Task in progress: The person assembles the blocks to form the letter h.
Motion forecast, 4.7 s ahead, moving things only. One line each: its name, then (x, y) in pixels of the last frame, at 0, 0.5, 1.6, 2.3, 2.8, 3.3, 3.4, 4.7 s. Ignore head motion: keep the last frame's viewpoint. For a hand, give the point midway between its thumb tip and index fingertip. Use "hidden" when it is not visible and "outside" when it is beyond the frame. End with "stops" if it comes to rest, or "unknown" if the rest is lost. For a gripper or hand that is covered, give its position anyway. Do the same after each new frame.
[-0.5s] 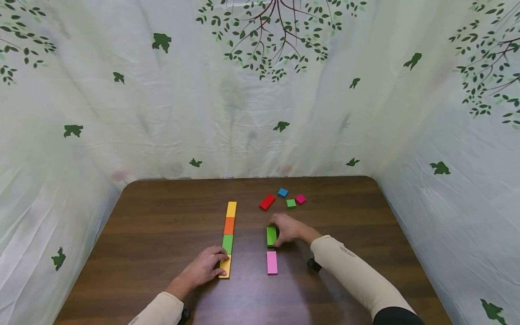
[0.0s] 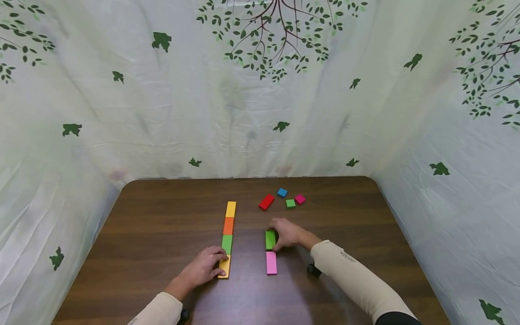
right hand: (262, 240) (261, 241) (261, 239) (259, 213) (258, 207) stops

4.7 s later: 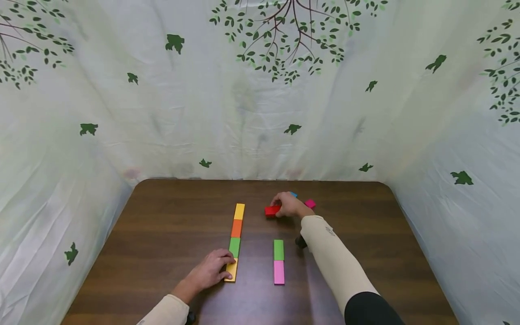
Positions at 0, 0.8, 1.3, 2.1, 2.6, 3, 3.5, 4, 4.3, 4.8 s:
red rectangular block: (273, 210) (269, 222) (261, 229) (252, 234) stops
right hand: (267, 211) (262, 223) (254, 229) (246, 234) (244, 234) (243, 233) (242, 233) (241, 233) (249, 225) (275, 210)

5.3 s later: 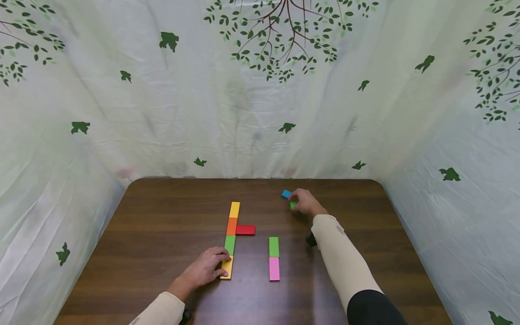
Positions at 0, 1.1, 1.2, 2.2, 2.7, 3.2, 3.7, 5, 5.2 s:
small green square block: (293, 205) (293, 208) (293, 208) (280, 218) (271, 222) (263, 228) (260, 231) stops
right hand: (283, 205) (285, 207) (285, 207) (272, 218) (263, 223) (256, 228) (252, 232) (254, 225) (265, 216)

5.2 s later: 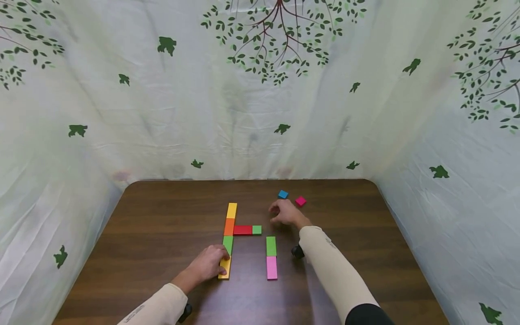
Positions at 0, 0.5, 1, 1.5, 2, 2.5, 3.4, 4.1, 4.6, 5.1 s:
small magenta square block: (301, 201) (301, 201) (300, 201) (298, 204) (295, 209) (287, 217) (275, 227) (268, 228) stops
right hand: (262, 216) (285, 204) (291, 203) (292, 204) (289, 210) (281, 218) (268, 228) (262, 228) stops

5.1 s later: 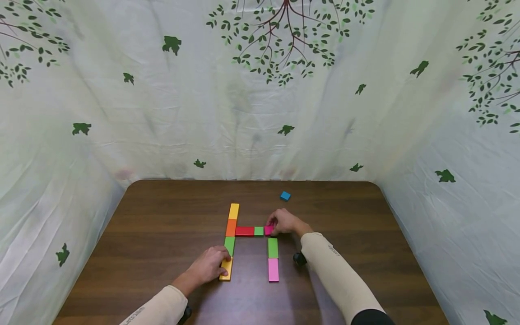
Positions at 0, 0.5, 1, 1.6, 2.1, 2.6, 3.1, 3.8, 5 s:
small blue square block: (285, 196) (285, 196) (285, 196) (285, 196) (285, 197) (283, 197) (284, 201) (285, 213) (281, 230)
right hand: (262, 230) (261, 230) (261, 231) (270, 215) (277, 200) (275, 198) (276, 202) (278, 214) (274, 230)

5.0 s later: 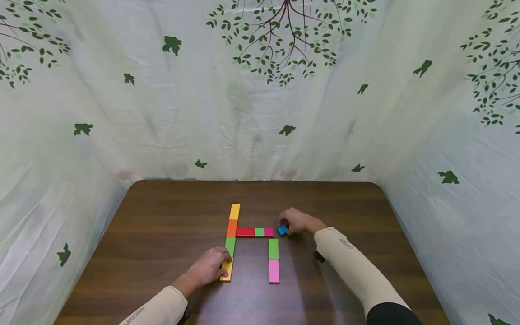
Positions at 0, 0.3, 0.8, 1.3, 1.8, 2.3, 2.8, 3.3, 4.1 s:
right hand: (275, 230) (273, 230) (271, 231) (270, 231) (270, 232) (266, 253) (264, 265) stops

